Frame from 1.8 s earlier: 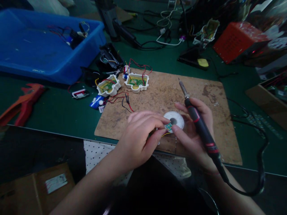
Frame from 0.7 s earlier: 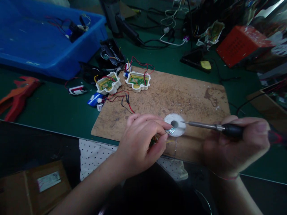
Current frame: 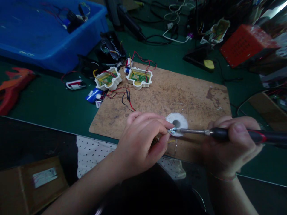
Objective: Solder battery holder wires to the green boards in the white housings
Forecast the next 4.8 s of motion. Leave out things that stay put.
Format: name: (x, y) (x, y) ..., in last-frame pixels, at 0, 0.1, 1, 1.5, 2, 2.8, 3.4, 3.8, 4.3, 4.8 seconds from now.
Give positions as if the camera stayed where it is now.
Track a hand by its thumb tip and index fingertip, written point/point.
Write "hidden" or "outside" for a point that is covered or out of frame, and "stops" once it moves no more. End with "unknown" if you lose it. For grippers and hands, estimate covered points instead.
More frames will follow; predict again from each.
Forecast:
black and red soldering iron: (233, 135) (233, 135) (231, 134) (230, 134) (230, 135) (219, 129) (211, 124) (211, 127) stops
left hand: (166, 135)/(166, 138) (165, 135)/(166, 138) (165, 134)/(166, 137) (165, 135)/(166, 138) (165, 135)/(166, 137) (166, 134)/(166, 137) (166, 136)/(167, 138) (165, 141)/(168, 141) (160, 137)/(165, 136) (165, 134)/(166, 136)
right hand: (234, 127)/(227, 133) (233, 126)/(225, 134) (227, 125)/(222, 132) stops

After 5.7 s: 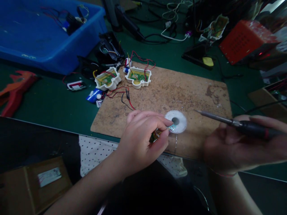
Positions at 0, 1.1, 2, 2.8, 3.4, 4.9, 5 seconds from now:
black and red soldering iron: (251, 128) (230, 134) (228, 133) (236, 131) (266, 109) (234, 56) (233, 56)
right hand: (283, 126)/(244, 113) (224, 124)/(217, 131) (221, 122)/(216, 132) (244, 123)/(232, 130) outside/(249, 95) (216, 48)/(214, 62) (218, 50)/(214, 64)

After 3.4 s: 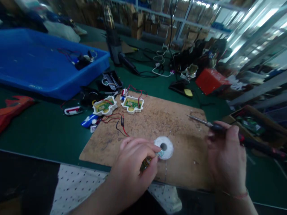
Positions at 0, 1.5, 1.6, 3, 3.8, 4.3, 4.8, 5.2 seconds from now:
black and red soldering iron: (231, 134) (205, 90) (204, 91) (199, 91) stops
small green circuit board: (160, 153) (162, 153) (161, 153) hidden (155, 115) (154, 121) (153, 123) (148, 117)
white housing with green board: hidden hidden hidden (128, 152) (141, 136) (142, 134) stops
black heat-shrink sleeve: hidden hidden hidden hidden (188, 97) (158, 109) (157, 109) (156, 112)
right hand: (235, 125)/(215, 124) (191, 86)/(192, 94) (192, 87)/(192, 96) (265, 124)/(267, 121) (191, 98)/(184, 100) (161, 111)/(156, 107) (160, 110)/(153, 104) (157, 115)/(152, 109)

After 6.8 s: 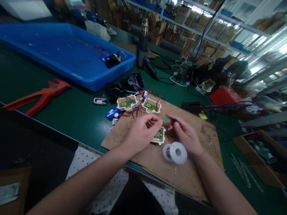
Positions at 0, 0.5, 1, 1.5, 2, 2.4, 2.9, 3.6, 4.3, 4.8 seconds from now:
black heat-shrink sleeve: (173, 120) (172, 122) (172, 122) (172, 123) (171, 124) (171, 125) stops
right hand: (174, 123)/(167, 116) (174, 123)/(167, 115) (173, 125)/(167, 116) (172, 126)/(166, 117) (170, 129)/(166, 119) (171, 128)/(166, 120) (171, 129)/(166, 121) (171, 129)/(166, 122) stops

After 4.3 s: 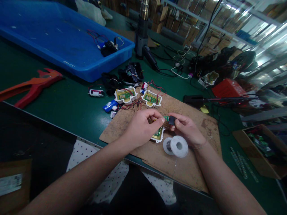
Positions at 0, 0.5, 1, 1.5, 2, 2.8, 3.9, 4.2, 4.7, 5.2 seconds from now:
small green circuit board: (167, 119) (167, 119) (165, 121) hidden hidden (175, 118) (176, 115) (176, 114) hidden hidden
white housing with green board: (157, 134) (157, 134) (157, 134) (157, 134) (157, 134) (157, 134) (162, 136) (164, 138) (207, 102) hidden
black heat-shrink sleeve: (172, 121) (171, 120) (170, 122) (177, 119) (177, 121) (170, 124) (162, 129) (171, 128) hidden hidden
blue battery pack with wires: (110, 106) (110, 106) (110, 106) (110, 106) (110, 106) (110, 106) (110, 106) (110, 106) (150, 109) (182, 112)
left hand: (164, 120)/(164, 123) (163, 120)/(163, 123) (162, 121)/(162, 125) (169, 121)/(169, 128) (171, 126)/(169, 120) (172, 133)/(166, 119) (171, 129)/(170, 121) (171, 121)/(169, 122) unknown
right hand: (174, 122)/(166, 116) (173, 121)/(166, 116) (170, 121)/(168, 115) (174, 127)/(173, 114) (175, 127)/(171, 118) (169, 130)/(164, 122) (182, 123)/(178, 119) (189, 122)/(182, 116) (195, 112)/(182, 111) (191, 115)/(199, 96)

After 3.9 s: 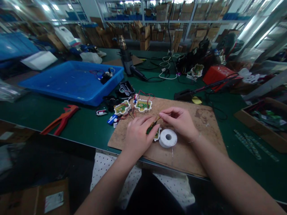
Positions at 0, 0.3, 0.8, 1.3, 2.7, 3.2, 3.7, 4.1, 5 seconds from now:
white housing with green board: (155, 133) (154, 133) (162, 97) outside (179, 131) stops
blue battery pack with wires: (113, 119) (113, 119) (144, 114) (173, 109) (203, 131) stops
black battery holder housing: (111, 103) (111, 103) (111, 103) (111, 103) (111, 103) (111, 103) (113, 102) (132, 124) (132, 141)
left hand: (157, 125)/(157, 118) (151, 118)/(152, 119) unknown
right hand: (159, 116)/(160, 115) (162, 114)/(161, 112) (169, 105)/(164, 108) (168, 109)/(175, 92) (193, 161)/(193, 151) (203, 153)/(210, 144) (199, 167)/(205, 162) (158, 173)/(154, 164) (130, 147)/(132, 149)

